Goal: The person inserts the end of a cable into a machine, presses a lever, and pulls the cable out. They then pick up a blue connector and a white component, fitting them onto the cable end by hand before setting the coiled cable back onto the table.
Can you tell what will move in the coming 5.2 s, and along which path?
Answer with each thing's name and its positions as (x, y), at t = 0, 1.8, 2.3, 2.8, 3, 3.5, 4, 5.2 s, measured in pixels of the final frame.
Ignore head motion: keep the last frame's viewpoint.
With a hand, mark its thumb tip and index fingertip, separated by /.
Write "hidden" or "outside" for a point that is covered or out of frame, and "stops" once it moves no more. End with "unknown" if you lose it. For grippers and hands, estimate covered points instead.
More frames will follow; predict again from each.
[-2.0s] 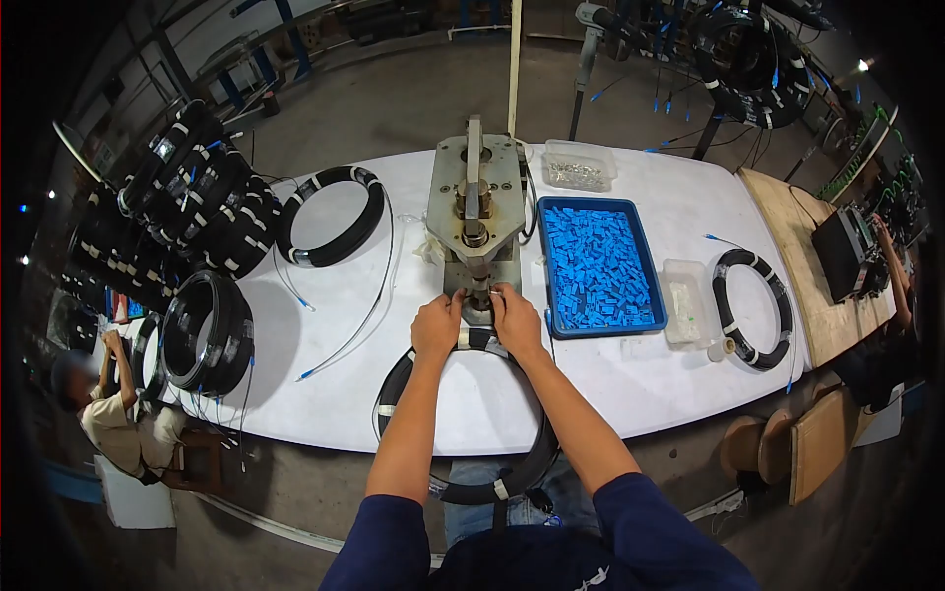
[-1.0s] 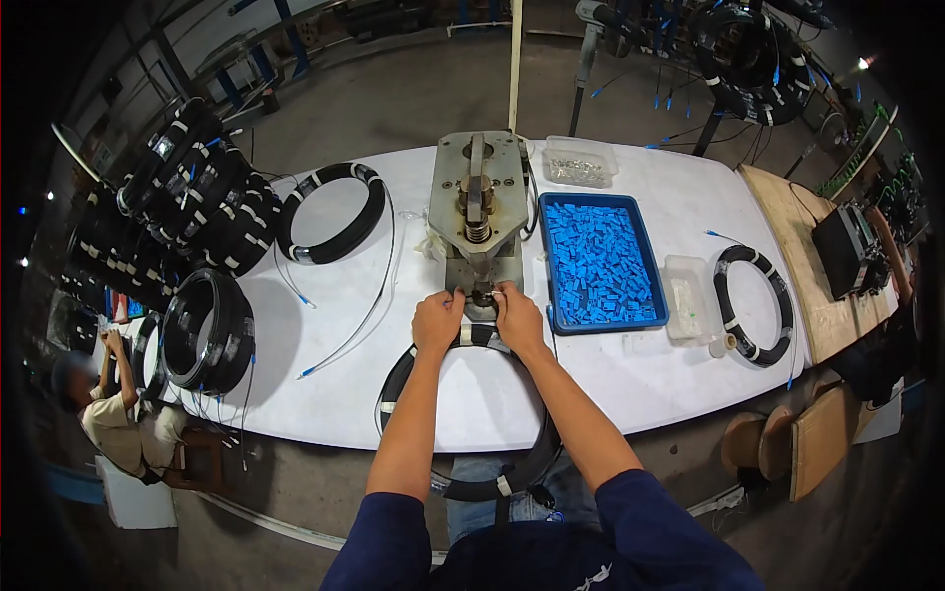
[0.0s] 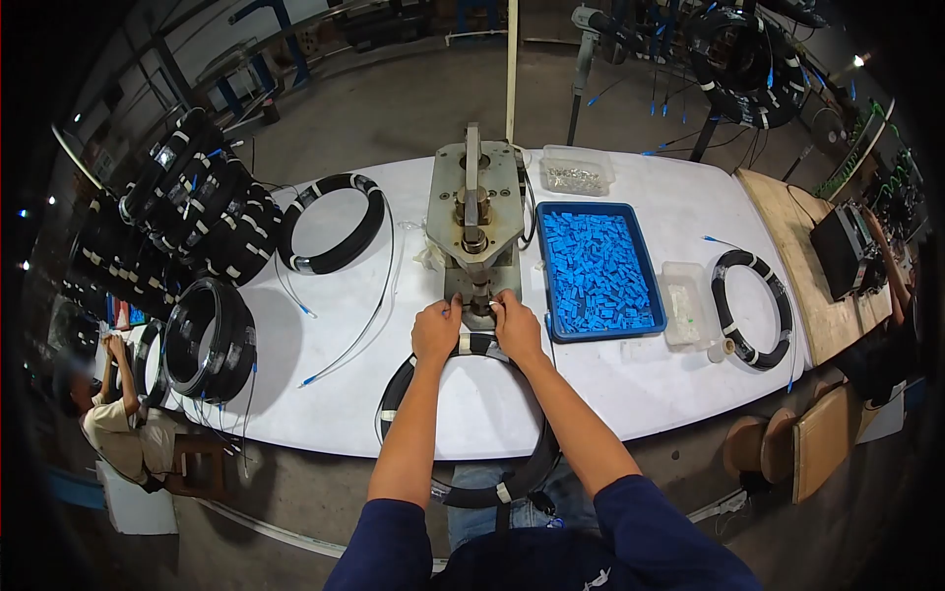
coiled black cable with white tape bands: (470, 420) (470, 420) (469, 419) (469, 421) (469, 420) (469, 421) (470, 421) (480, 458)

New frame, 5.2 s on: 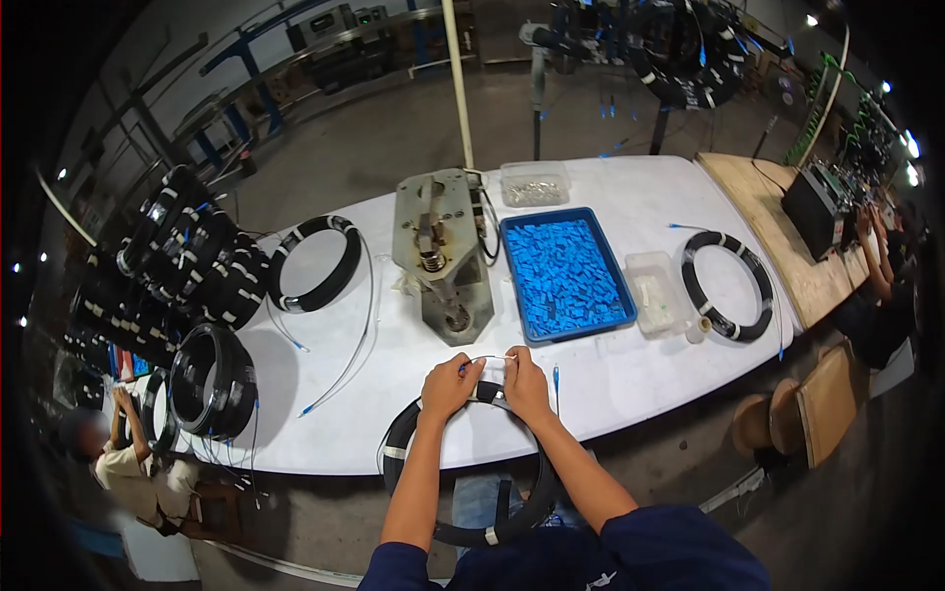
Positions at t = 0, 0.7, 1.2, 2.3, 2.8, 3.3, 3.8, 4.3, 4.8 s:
coiled black cable with white tape bands: (470, 462) (508, 439) (509, 407) (504, 426) (499, 452) (495, 464) stops
small blue connector housing: hidden hidden hidden (548, 317) (502, 352) (491, 361) stops
left hand: (485, 364)/(468, 375) (557, 350)/(548, 357) (528, 306)/(530, 301) (525, 324)/(528, 321) (492, 359)/(497, 355) (482, 367)/(485, 357) (482, 362)/(484, 361) (483, 364)/(486, 361) (486, 364)/(490, 356)
right hand: (508, 360)/(511, 355) (583, 337)/(581, 333) (552, 316)/(558, 295) (545, 318)/(548, 309) (505, 355)/(503, 343) (497, 366)/(492, 353) stops

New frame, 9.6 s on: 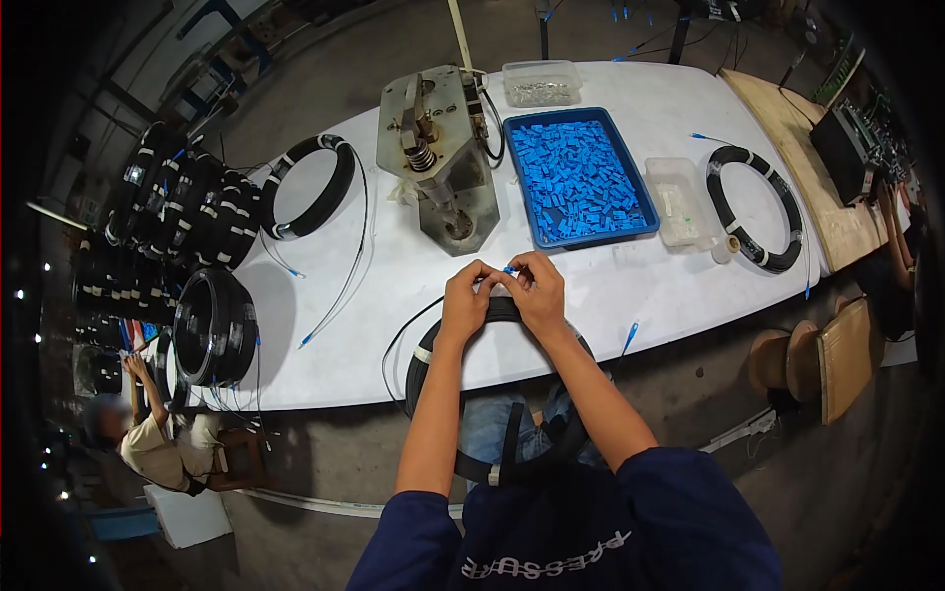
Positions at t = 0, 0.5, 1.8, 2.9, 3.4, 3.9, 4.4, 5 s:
small blue connector housing: (509, 269) (506, 269) (504, 266) (500, 268) (505, 262) (537, 249) (528, 252) (525, 253)
right hand: (496, 275)/(513, 267) (491, 280)/(510, 266) (500, 273)/(506, 266) (498, 276)/(502, 268) (502, 269)/(505, 265) (533, 249)/(528, 257) (523, 252)/(523, 262) (519, 256)/(516, 263)

